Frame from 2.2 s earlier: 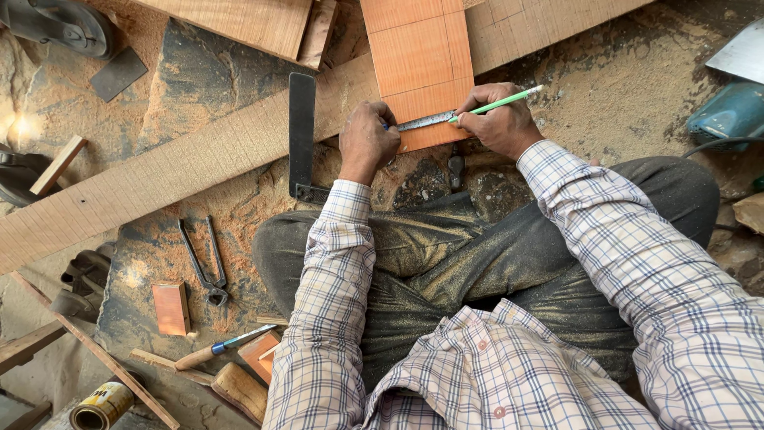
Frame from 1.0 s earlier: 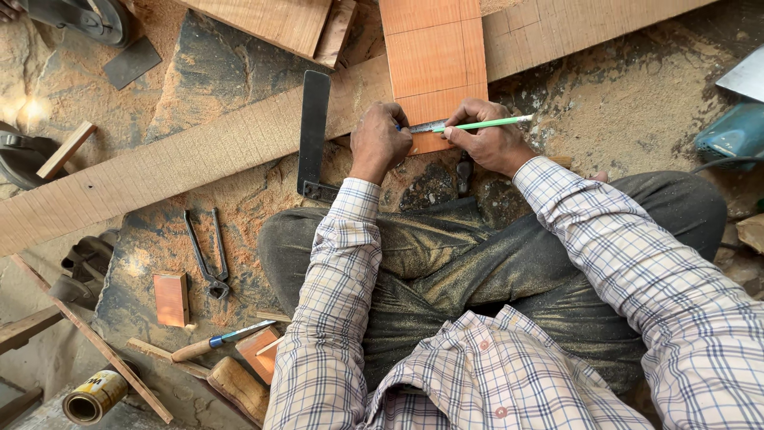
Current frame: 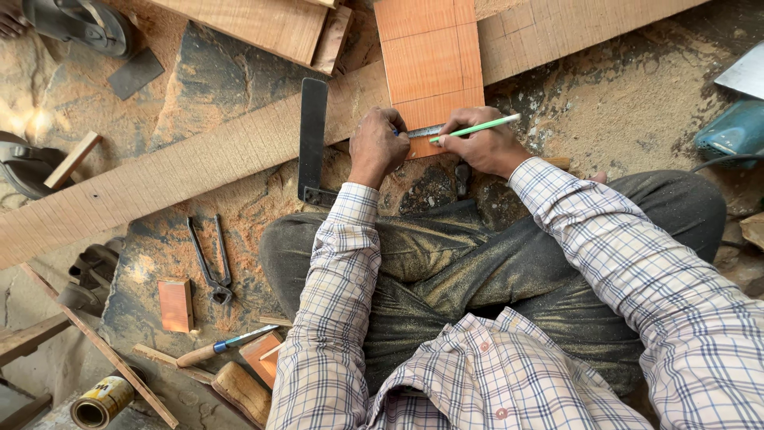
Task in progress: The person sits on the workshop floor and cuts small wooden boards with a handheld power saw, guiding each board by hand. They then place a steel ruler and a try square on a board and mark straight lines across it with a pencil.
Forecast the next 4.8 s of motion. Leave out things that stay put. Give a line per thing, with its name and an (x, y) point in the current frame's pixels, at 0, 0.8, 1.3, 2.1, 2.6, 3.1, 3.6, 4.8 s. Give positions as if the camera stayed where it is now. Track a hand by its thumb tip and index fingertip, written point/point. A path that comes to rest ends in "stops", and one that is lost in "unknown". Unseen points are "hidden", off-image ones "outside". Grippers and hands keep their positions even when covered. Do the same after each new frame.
green pencil: (475, 128) (575, 93) (548, 140) (483, 208) (557, 147) (494, 144) (487, 143) (479, 133)
small blue and white tape measure: (399, 134) (290, 176) (293, 187) (297, 204) stops
black metal try square: (312, 152) (312, 152) (308, 169) (461, 167) (452, 127) (443, 107) stops
left hand: (401, 138)/(401, 136) (288, 180)/(266, 175) (321, 179)/(305, 178) (453, 222)/(436, 168) (418, 174)/(438, 128) (419, 160)/(432, 116) (422, 164)/(431, 118) (415, 150)/(437, 115)
right hand: (440, 134)/(445, 134) (540, 80)/(531, 81) (522, 132)/(514, 130) (439, 199)/(442, 191) (547, 120)/(538, 131) (493, 141)/(482, 136) (488, 143)/(481, 138) (477, 128)/(471, 144)

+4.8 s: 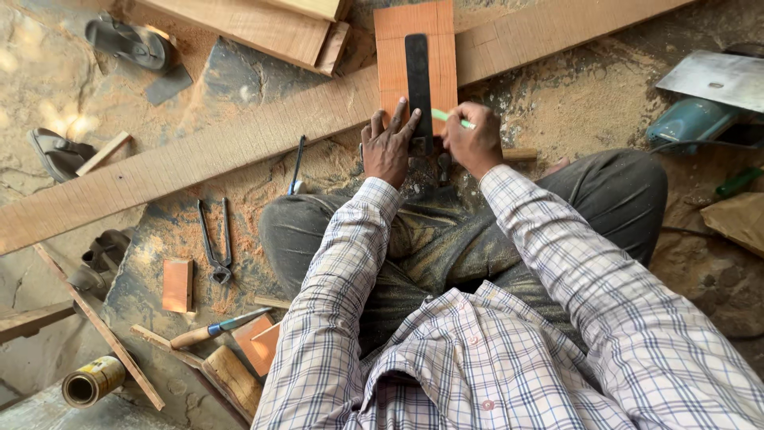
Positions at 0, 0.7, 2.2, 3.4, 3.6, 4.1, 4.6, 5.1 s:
green pencil: (452, 118) (476, 115) (441, 129) (431, 92) (422, 70) (423, 72) (482, 84) (468, 75)
black metal try square: (419, 94) (367, 119) (395, 95) (395, 93) (395, 93) (396, 93) (420, 88) (418, 86)
left hand: (400, 140)/(418, 108) (387, 141)/(362, 158) (399, 125)/(398, 135) (400, 125)/(396, 133) (399, 123)/(397, 131) (400, 124)/(398, 132) (422, 117)/(430, 134) (425, 115)/(431, 131)
right hand: (450, 114)/(447, 128) (476, 108)/(468, 108) (441, 126)/(438, 128) (430, 83)/(425, 101) (420, 61)/(413, 72) (424, 56)/(421, 74) (481, 79)/(474, 82) (465, 71)/(461, 70)

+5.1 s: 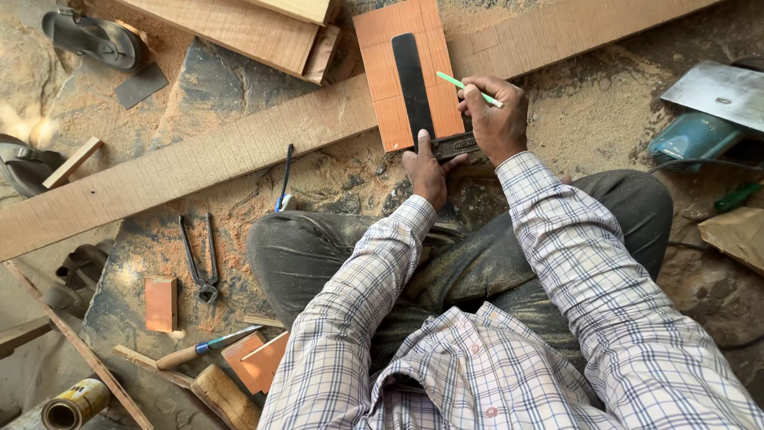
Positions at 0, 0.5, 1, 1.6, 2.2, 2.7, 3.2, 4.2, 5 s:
orange wooden board: (408, 73) (408, 73) (408, 73) (409, 71) (447, 99) (399, 96) (399, 96) (396, 99) (560, 255)
green pencil: (469, 90) (459, 93) (448, 79) (489, 91) (515, 34) outside (512, 94) (489, 99) (710, 298)
small blue and white tape measure: (285, 203) (285, 203) (285, 203) (285, 203) (285, 203) (285, 195) (285, 181) (335, 150) (416, 291)
black metal try square: (414, 94) (415, 93) (415, 92) (385, 114) (179, 179) (210, 207) stops
left hand: (421, 127)/(428, 142) (424, 130)/(429, 143) (425, 126)/(429, 142) (396, 140)/(401, 146) (194, 201)/(189, 197) (304, 197)/(283, 171) (286, 165)/(289, 162) (355, 146)/(340, 145) (436, 300)/(431, 282)
right hand: (467, 86)/(462, 84) (458, 90)/(454, 86) (445, 61)/(441, 84) (445, 98)/(469, 92) (495, 66)/(492, 55) (460, 8)/(449, 8) (486, 126)/(474, 125) (436, 134)/(452, 121) (640, 312)/(641, 290)

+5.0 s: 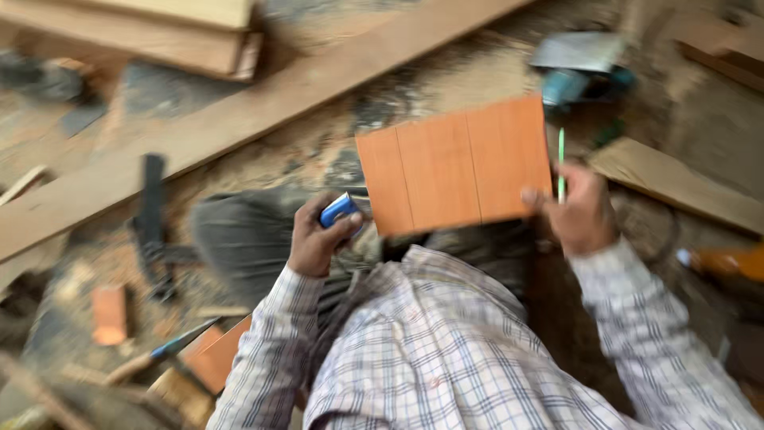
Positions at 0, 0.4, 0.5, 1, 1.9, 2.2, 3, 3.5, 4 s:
orange wooden board: (455, 166) (482, 251) (484, 246) (455, 217) (342, 94) (333, 83) stops
green pencil: (561, 165) (607, 278) (608, 272) (535, 212) (406, 56) (364, 66) (410, 5) (405, 22) (417, 55)
small blue and white tape measure: (338, 210) (462, 288) (477, 290) (393, 213) (313, 85) (353, 95) (274, 120) stops
left hand: (356, 214)/(352, 204) (468, 292)/(470, 285) (484, 300)/(482, 280) (409, 213)/(396, 203) (327, 89)/(321, 74) (354, 89)/(344, 75) (286, 109)/(278, 115) stops
right hand: (517, 190)/(519, 179) (534, 297)/(560, 283) (534, 292)/(561, 275) (505, 237)/(508, 228) (384, 93)/(392, 70) (358, 90)/(357, 89) (388, 39)/(397, 24) (400, 20)/(392, 40) (384, 67)/(383, 65)

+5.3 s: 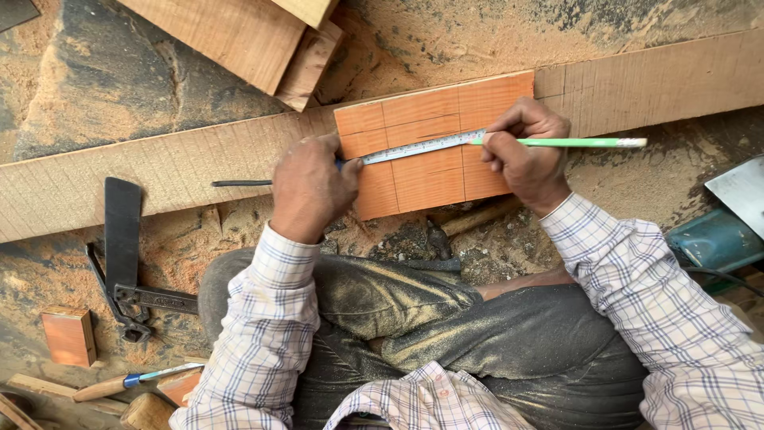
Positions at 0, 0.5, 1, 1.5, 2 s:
green pencil: (557, 142) (541, 158) (511, 166) stops
right hand: (494, 128)/(494, 136) (478, 141)/(482, 150) (454, 147)/(456, 153) stops

